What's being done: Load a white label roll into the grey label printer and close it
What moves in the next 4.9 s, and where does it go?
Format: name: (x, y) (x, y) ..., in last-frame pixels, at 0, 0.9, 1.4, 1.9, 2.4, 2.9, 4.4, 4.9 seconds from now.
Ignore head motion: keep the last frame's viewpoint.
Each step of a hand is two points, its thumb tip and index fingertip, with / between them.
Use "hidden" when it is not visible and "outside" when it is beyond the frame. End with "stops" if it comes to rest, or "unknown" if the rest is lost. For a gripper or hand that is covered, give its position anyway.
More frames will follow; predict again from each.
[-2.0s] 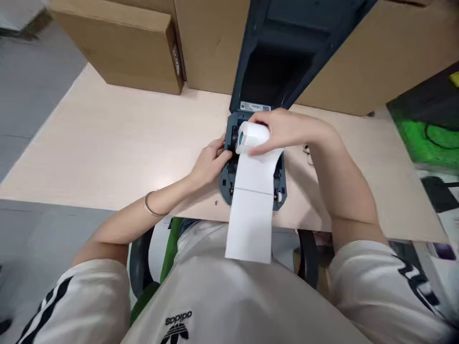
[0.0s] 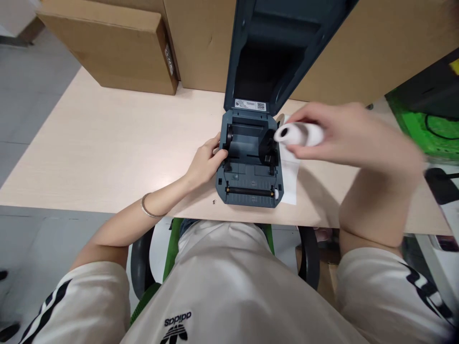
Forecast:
small white paper roll: (301, 135) (248, 158) (249, 159) (250, 146) (250, 150) (249, 156) stops
grey label printer lid: (278, 46) (278, 46) (278, 46) (278, 46) (278, 46) (278, 46) (278, 46) (297, 33)
left hand: (224, 152)/(235, 141) (225, 152)/(235, 144) (225, 152)/(234, 143) (226, 152)/(234, 143) (224, 151)/(235, 139) (225, 151)/(234, 142) (218, 147)/(219, 123) (210, 131)/(234, 131)
right hand: (289, 147)/(285, 131) (243, 174)/(249, 174) (251, 204)/(237, 187) (292, 169)/(277, 160) (265, 150)/(244, 138) (256, 171)/(240, 166) (362, 129)/(361, 75) outside/(318, 2)

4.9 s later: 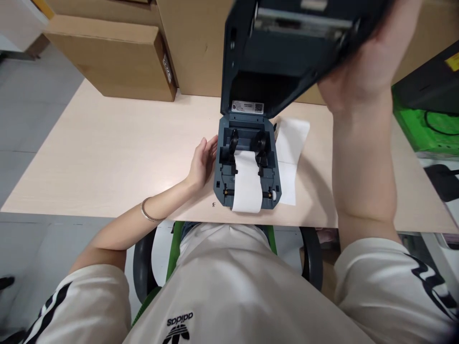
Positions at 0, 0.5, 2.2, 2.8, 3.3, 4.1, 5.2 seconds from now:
wide white label roll: (293, 131) (293, 131) (293, 131) (293, 131) (293, 131) (293, 131) (345, 160)
small white paper roll: (246, 160) (246, 160) (246, 160) (245, 150) (321, 115) (315, 150) (315, 150)
grey label printer lid: (283, 43) (251, 154) (266, 54) stops
left hand: (207, 136)/(231, 135) (212, 140)/(221, 124) (228, 159)/(214, 123) (224, 156)/(218, 125) (225, 156)/(223, 127) (224, 155)/(218, 123) (222, 156)/(212, 122)
right hand: outside/(302, 14) (254, 193)/(248, 148) (279, 36)/(253, 52) (236, 154)/(239, 149) (313, 119)/(316, 100) (305, 142)/(304, 136) (313, 138)/(318, 123)

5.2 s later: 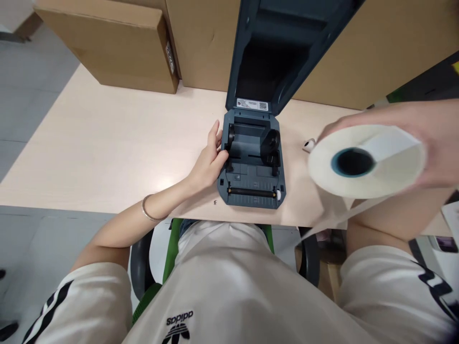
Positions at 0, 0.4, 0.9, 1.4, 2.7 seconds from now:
wide white label roll: (367, 161) (256, 125) (249, 136) (248, 141) (254, 141)
right hand: (325, 137)/(329, 121) (256, 146)/(256, 123) (247, 153)/(245, 124) (275, 177)/(246, 149) (264, 240)/(242, 222)

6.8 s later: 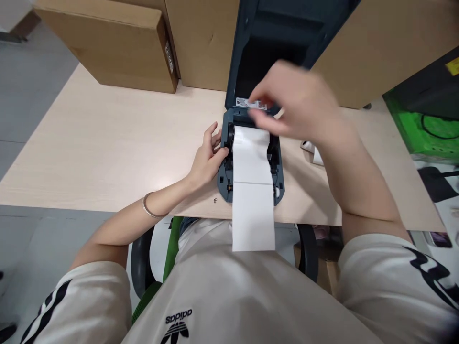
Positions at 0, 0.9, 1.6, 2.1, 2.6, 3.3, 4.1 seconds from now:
wide white label roll: (252, 140) (262, 123) (296, 132) stops
small white paper roll: (313, 151) (313, 151) (313, 151) (313, 151) (344, 130) (248, 149) (249, 157)
right hand: (241, 128)/(239, 106) (261, 144)/(258, 123) (282, 143)/(282, 131) (309, 122)/(310, 114) (330, 141)/(333, 130) (255, 154)/(249, 143) (234, 198)/(236, 185)

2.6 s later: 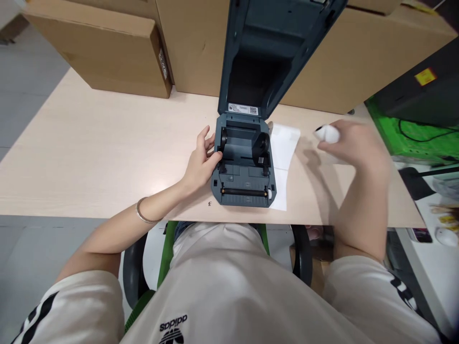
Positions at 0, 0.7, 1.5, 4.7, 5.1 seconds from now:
small white paper roll: (328, 135) (240, 153) (242, 160) stops
grey label printer lid: (270, 46) (270, 46) (270, 46) (281, 63) (266, 52)
left hand: (219, 154)/(210, 123) (220, 154)/(210, 122) (221, 153)/(212, 123) (231, 155)/(222, 132) (226, 156)/(220, 132)
right hand: (319, 145)/(321, 134) (249, 157)/(243, 147) (229, 200)/(230, 187) (348, 68)/(338, 22) (286, 32)/(272, 17)

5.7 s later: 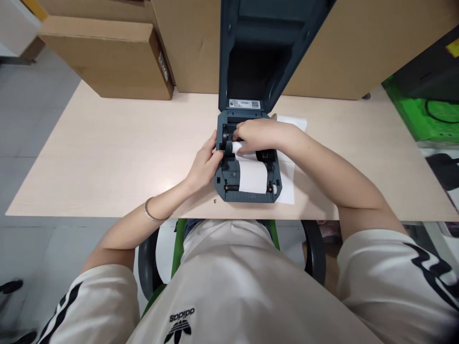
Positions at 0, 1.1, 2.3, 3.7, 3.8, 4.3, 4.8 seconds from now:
wide white label roll: (293, 123) (293, 123) (344, 133) (247, 139) stops
small white paper roll: (244, 150) (317, 152) (314, 141) stops
grey label printer lid: (264, 45) (264, 45) (264, 45) (264, 45) (264, 45) (264, 45) (280, 31)
left hand: (224, 150)/(229, 130) (222, 150)/(227, 129) (224, 152)/(228, 126) (226, 148)/(230, 128) (227, 147)/(231, 128) (221, 142)/(224, 127) (206, 132)/(225, 127)
right hand: (240, 152)/(238, 148) (300, 149)/(302, 145) (321, 156)/(298, 128) (234, 220)/(225, 174) (234, 230)/(224, 179) (291, 130)/(278, 103) outside

